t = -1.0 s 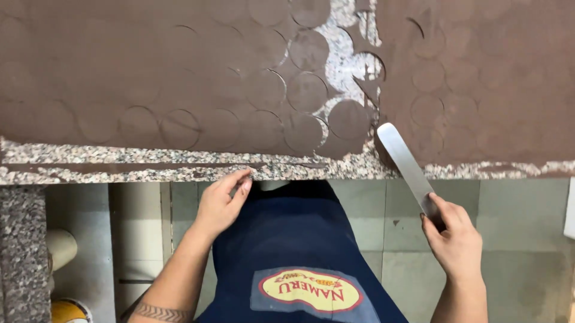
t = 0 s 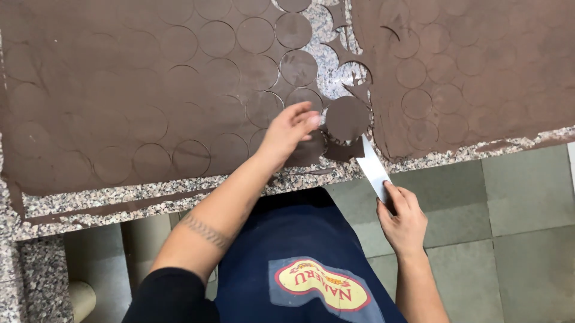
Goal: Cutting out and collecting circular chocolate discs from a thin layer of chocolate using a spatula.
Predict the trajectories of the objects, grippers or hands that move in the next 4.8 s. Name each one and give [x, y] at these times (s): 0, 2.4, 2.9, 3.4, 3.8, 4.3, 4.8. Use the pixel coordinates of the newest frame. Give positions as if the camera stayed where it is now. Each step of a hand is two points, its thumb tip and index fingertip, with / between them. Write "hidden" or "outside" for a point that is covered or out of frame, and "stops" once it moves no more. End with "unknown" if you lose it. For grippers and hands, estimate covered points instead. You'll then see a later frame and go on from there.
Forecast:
metal spatula with black handle: [379, 179] hidden [283, 201] [386, 218] [384, 199] [371, 191] [335, 195]
round chocolate disc: [347, 118] outside stops
round chocolate disc: [306, 149] [306, 149] [306, 149] [306, 149] [306, 149] [337, 174] [255, 192]
left hand: [314, 120]/[310, 105] outside [138, 299]/[130, 293] [270, 220]/[270, 214] [292, 219]/[292, 212] [293, 185]/[294, 177] [243, 175]/[248, 168]

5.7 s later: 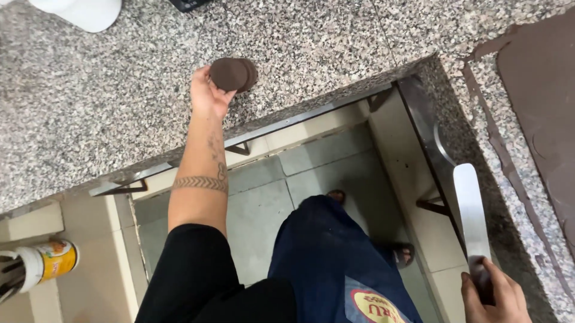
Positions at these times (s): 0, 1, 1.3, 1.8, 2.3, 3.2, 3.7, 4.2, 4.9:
metal spatula with black handle: [475, 239] outside outside outside outside outside outside outside outside
round chocolate disc: outside outside outside outside [558, 287] [571, 296] outside hidden hidden
round chocolate disc: outside outside outside outside outside outside outside outside [549, 294]
left hand: [206, 70]/[214, 66] [411, 134]/[410, 114] [492, 172]/[494, 154] outside outside outside outside outside outside
right hand: [468, 281]/[490, 266] outside outside outside outside outside outside outside outside

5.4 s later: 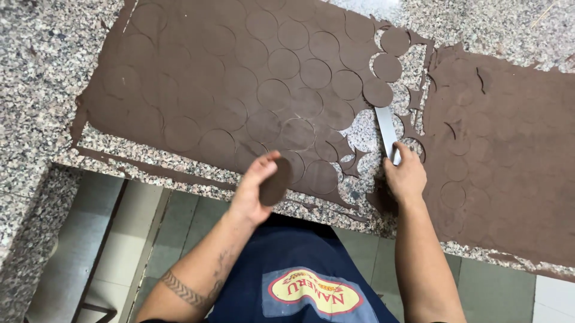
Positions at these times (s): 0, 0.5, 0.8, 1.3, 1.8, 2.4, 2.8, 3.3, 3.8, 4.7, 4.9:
metal spatula with black handle: [390, 144] [390, 148] [367, 174] [359, 165] [193, 188] outside outside outside stops
round chocolate disc: [275, 181] [285, 184] [290, 150] [259, 173] hidden hidden hidden hidden hidden hidden hidden
round chocolate disc: [377, 92] [366, 93] [296, 125] [243, 159] [4, 314] outside outside outside outside outside outside
left hand: [271, 166]/[276, 156] [273, 173]/[280, 164] [273, 137]/[282, 125] [239, 146]/[254, 131] [55, 281]/[78, 244] outside outside outside outside outside outside
right hand: [386, 161]/[397, 145] [389, 173]/[400, 155] [377, 199]/[382, 175] [367, 196]/[371, 175] [221, 209]/[210, 189] [28, 251]/[1, 240] outside outside outside outside outside

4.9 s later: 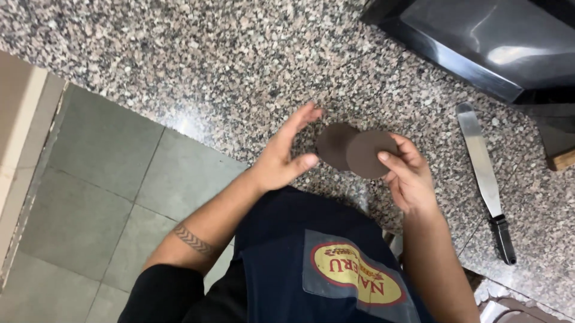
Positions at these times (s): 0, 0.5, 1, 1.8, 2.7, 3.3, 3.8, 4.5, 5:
round chocolate disc: [372, 154] [340, 147] [350, 148] [345, 149] [321, 146] [316, 147] [239, 157] [231, 147] [225, 147]
left hand: [322, 169]/[316, 109] [319, 150]/[319, 110] [335, 147]/[339, 110] [321, 143]/[328, 107] [279, 134]/[272, 103] [269, 131]/[266, 102] [191, 162]/[196, 146] [220, 180]/[214, 155] [222, 177]/[217, 152]
right hand: [382, 155]/[383, 136] [371, 161]/[390, 127] [350, 177]/[375, 135] [341, 180]/[366, 130] [326, 170]/[324, 118] [320, 172]/[321, 115] [253, 177]/[225, 133] [253, 167]/[233, 123] [248, 165]/[231, 120]

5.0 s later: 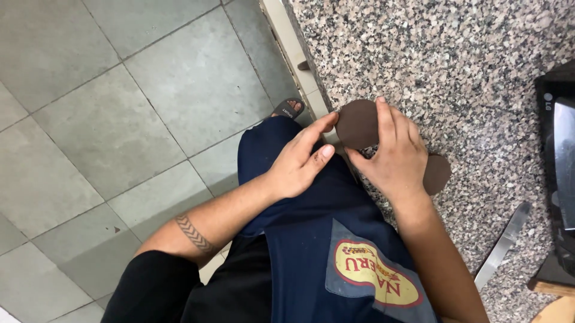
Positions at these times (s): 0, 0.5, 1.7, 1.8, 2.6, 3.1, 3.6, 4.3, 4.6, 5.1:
round chocolate disc: [435, 174] [435, 174] [435, 174] [435, 174] [435, 174] [437, 166] [437, 172] [400, 176] [385, 174] [409, 182]
left hand: [331, 151]/[331, 116] [331, 145]/[332, 113] [324, 118]/[322, 85] [323, 118]/[322, 85] [322, 119]/[320, 86] [321, 119]/[319, 85] [316, 119]/[315, 85] [359, 165]/[360, 163] [367, 172]/[364, 167] [395, 186]/[383, 177]
right hand: [349, 147]/[381, 96] [345, 148]/[370, 94] [404, 179]/[459, 151] [403, 180]/[459, 150] [405, 180]/[466, 144] [425, 173]/[475, 145] [420, 179]/[461, 149] [416, 192]/[427, 167] [410, 196]/[411, 173] [421, 192]/[421, 169]

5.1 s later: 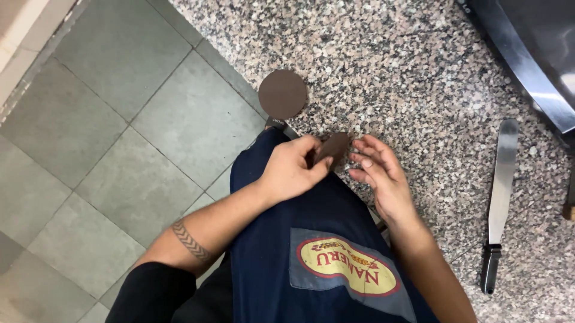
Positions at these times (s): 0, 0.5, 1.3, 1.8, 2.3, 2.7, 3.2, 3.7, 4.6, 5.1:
round chocolate disc: [332, 151] [368, 157] [374, 176] [371, 171] [372, 168] [370, 170] [370, 171] [378, 163] [366, 168] [363, 175]
left hand: [329, 160]/[318, 155] [371, 183]/[370, 149] [362, 209]/[408, 150] [363, 208]/[402, 146] [362, 210]/[394, 139] [365, 204]/[400, 146] [367, 205]/[397, 142] [352, 144]/[364, 139] [367, 176]/[376, 146] [364, 180]/[385, 159]
right hand: [367, 159]/[366, 138] [383, 156]/[360, 139] [388, 162]/[365, 154] [386, 163]/[364, 152] [389, 163]/[366, 150] [390, 164]/[364, 150] [384, 183]/[374, 141] [357, 195]/[402, 131] [350, 205]/[382, 141] [346, 210]/[381, 143]

